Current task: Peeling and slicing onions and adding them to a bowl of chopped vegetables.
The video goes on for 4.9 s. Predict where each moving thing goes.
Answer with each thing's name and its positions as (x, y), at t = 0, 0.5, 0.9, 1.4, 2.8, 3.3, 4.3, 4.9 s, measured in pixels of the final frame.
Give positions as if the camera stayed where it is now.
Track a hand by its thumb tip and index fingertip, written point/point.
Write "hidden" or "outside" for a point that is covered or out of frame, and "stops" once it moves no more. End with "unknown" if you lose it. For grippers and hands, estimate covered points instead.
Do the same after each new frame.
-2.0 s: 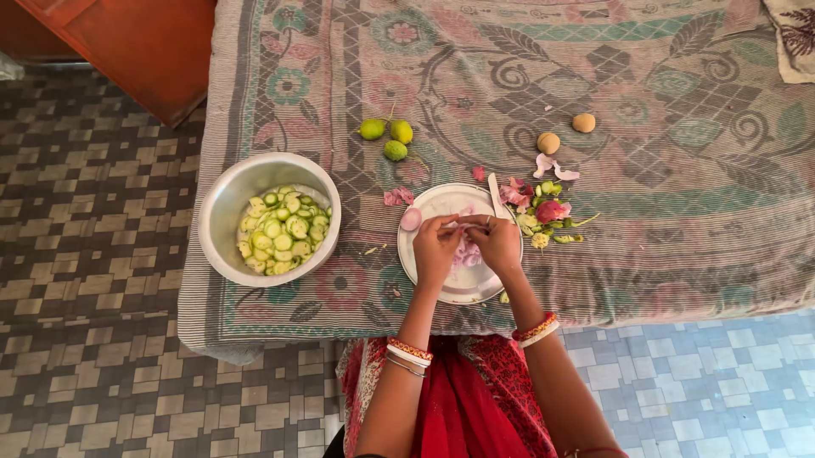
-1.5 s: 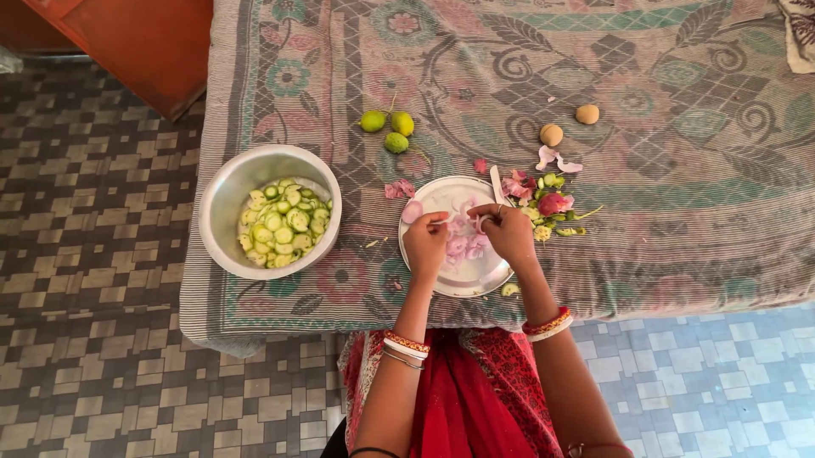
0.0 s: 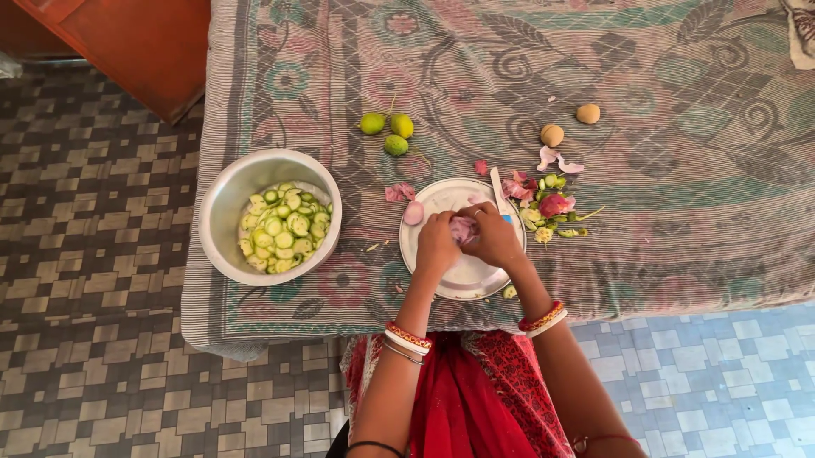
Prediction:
large handful of onion slices: (463, 229) (466, 223) (382, 197) (284, 210) (287, 229) (287, 229) (287, 229) hidden
small handful of onion slices: hidden hidden hidden (468, 237) (472, 231) (463, 228) (394, 208) (267, 226)
left hand: (454, 242)/(454, 214) (460, 229)/(456, 216) (376, 213)/(369, 197) (264, 219)/(258, 214) (462, 248)/(460, 208) (452, 242)/(451, 219) (404, 210)/(399, 193) (276, 214)/(276, 212)
right hand: (462, 246)/(460, 214) (468, 236)/(471, 211) (389, 215)/(385, 191) (286, 206)/(278, 206) (482, 224)/(468, 215) (461, 242)/(459, 216) (406, 206)/(404, 196) (280, 220)/(284, 205)

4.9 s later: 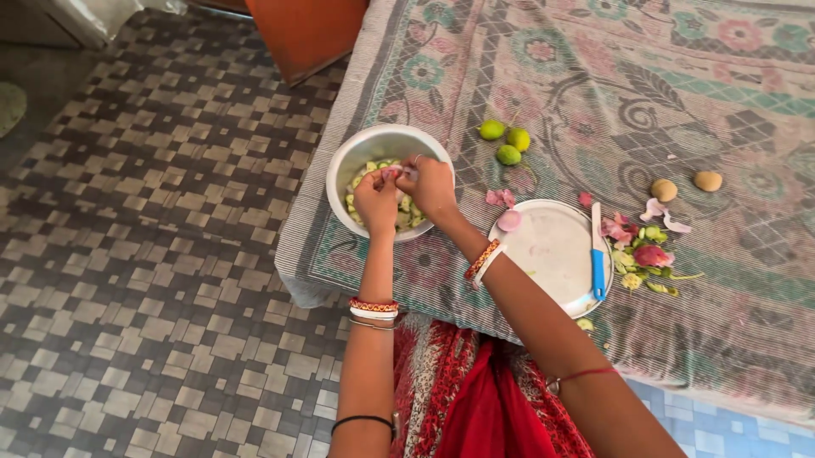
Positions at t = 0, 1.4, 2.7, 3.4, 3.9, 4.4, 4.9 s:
knife with blue handle: (597, 251) (597, 251) (566, 254) (566, 244) (566, 246) (561, 265) (555, 258)
peeled onion half: (509, 220) hidden (529, 246) (552, 245) (555, 246) (544, 251) (546, 244)
left hand: (391, 171)/(391, 170) (448, 189)/(453, 182) (533, 247)/(536, 238) (551, 262)/(560, 231) (555, 260)/(559, 232) (543, 260)/(545, 237) (549, 253)/(547, 230)
right hand: (397, 176)/(403, 165) (483, 194)/(478, 184) (565, 259)/(564, 259) (557, 254)/(560, 249) (560, 257)/(561, 254) (559, 280)/(557, 272) (551, 277)/(558, 284)

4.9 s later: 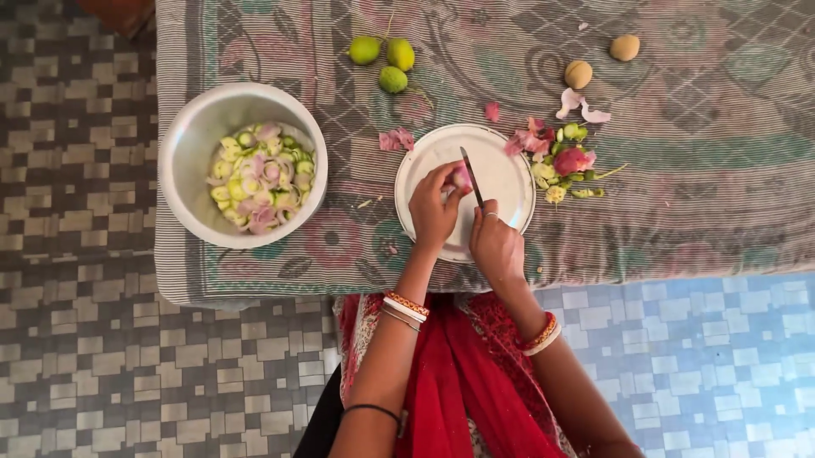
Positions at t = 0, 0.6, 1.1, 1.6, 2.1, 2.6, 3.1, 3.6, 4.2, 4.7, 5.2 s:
knife with blue handle: (476, 190) (469, 180) (463, 175) (464, 180) (465, 190) (474, 194) (469, 188) (480, 182) (505, 161) (466, 190) (460, 184)
peeled onion half: (461, 178) (460, 176) (457, 175) (456, 176) (457, 173) (459, 177) (458, 175) (427, 174) (446, 188) (444, 178) (443, 178)
left hand: (467, 186)/(459, 162) (454, 185)/(455, 160) (453, 187)/(454, 162) (451, 186)/(456, 163) (460, 182)/(457, 162) (460, 190)/(455, 161) (461, 187)/(454, 162) (426, 177)/(423, 168) (453, 191)/(446, 163) stops
right hand: (477, 210)/(487, 213) (471, 204)/(482, 203) (466, 199)/(478, 199) (463, 202)/(476, 199) (468, 218)/(479, 204) (476, 215)/(486, 216) (469, 210)/(480, 212) (476, 202)/(481, 196) (502, 179)/(499, 183) (467, 208)/(477, 213) (459, 205)/(472, 209)

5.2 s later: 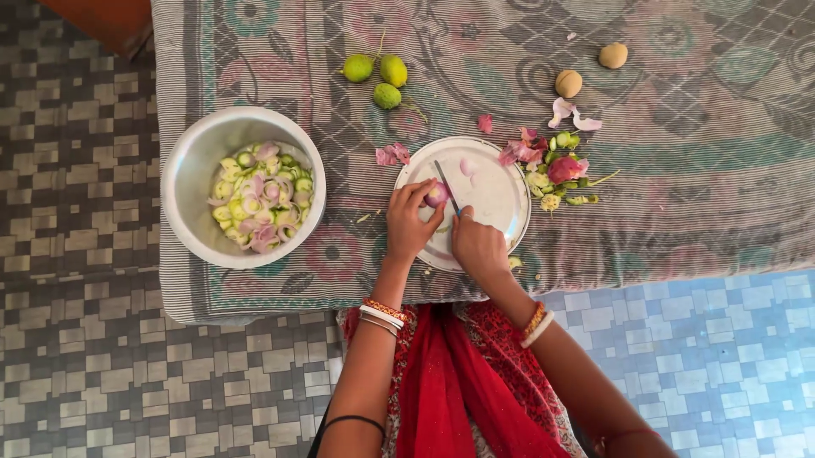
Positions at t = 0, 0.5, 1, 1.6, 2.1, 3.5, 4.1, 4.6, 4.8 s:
knife with blue handle: (452, 200) (463, 211) (456, 201) (472, 222) (453, 198) (455, 204) (451, 198) (466, 220) (456, 204)
right hand: (453, 219)/(467, 221) (466, 230)/(479, 233) (458, 222)/(471, 224) (477, 245)/(490, 246) (457, 218)/(471, 218) (460, 229)/(476, 219) (454, 222)/(468, 224) (471, 245)/(486, 236) (461, 226)/(476, 227)

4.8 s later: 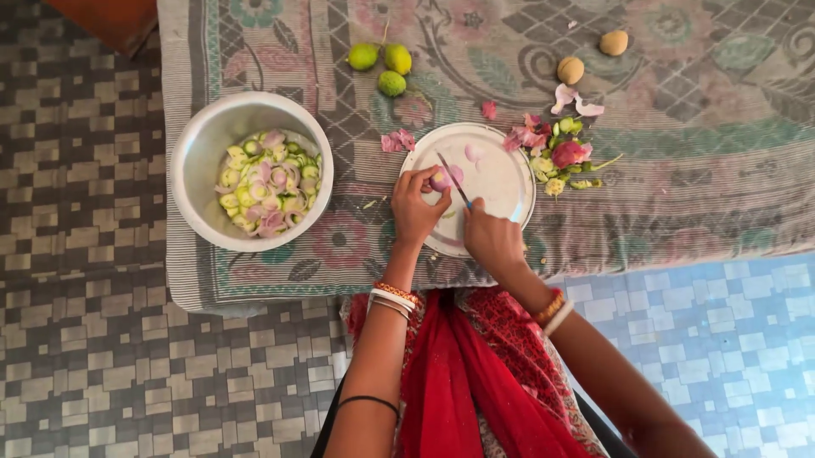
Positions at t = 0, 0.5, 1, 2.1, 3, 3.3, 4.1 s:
knife with blue handle: (460, 190) (454, 181) (456, 188) (467, 208) (451, 187) (449, 186) (459, 199)
right hand: (465, 211)/(479, 213) (465, 211)/(473, 196) (461, 210)/(474, 210) (476, 236)/(487, 221) (457, 208)/(469, 211) (455, 209)/(468, 213) (475, 231)/(483, 216)

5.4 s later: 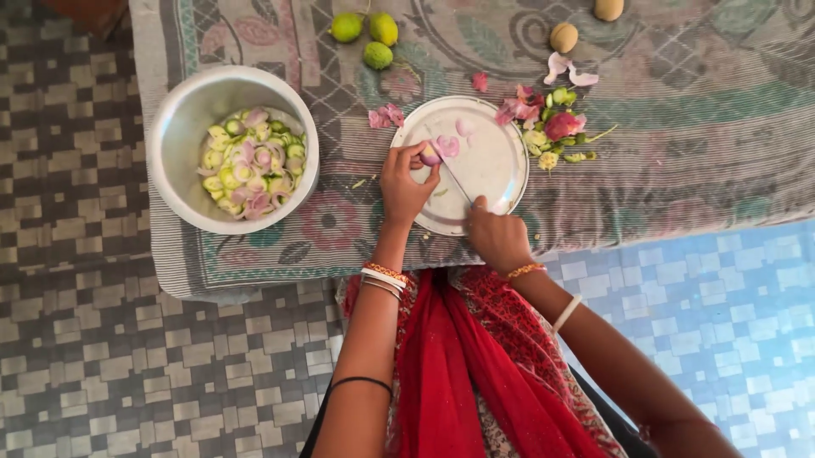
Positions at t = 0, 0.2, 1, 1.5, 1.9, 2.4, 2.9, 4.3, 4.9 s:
knife with blue handle: (458, 184) (448, 170) (450, 176) (450, 174) (446, 170) (442, 167) (438, 159) (444, 167) (450, 172)
right hand: (471, 215)/(483, 201) (455, 193)/(470, 194) (466, 204)/(472, 185) (456, 197)/(469, 193) (453, 193)/(467, 189) (449, 189)/(463, 189) (446, 180)/(458, 176) (451, 192)/(463, 183) (461, 202)/(473, 195)

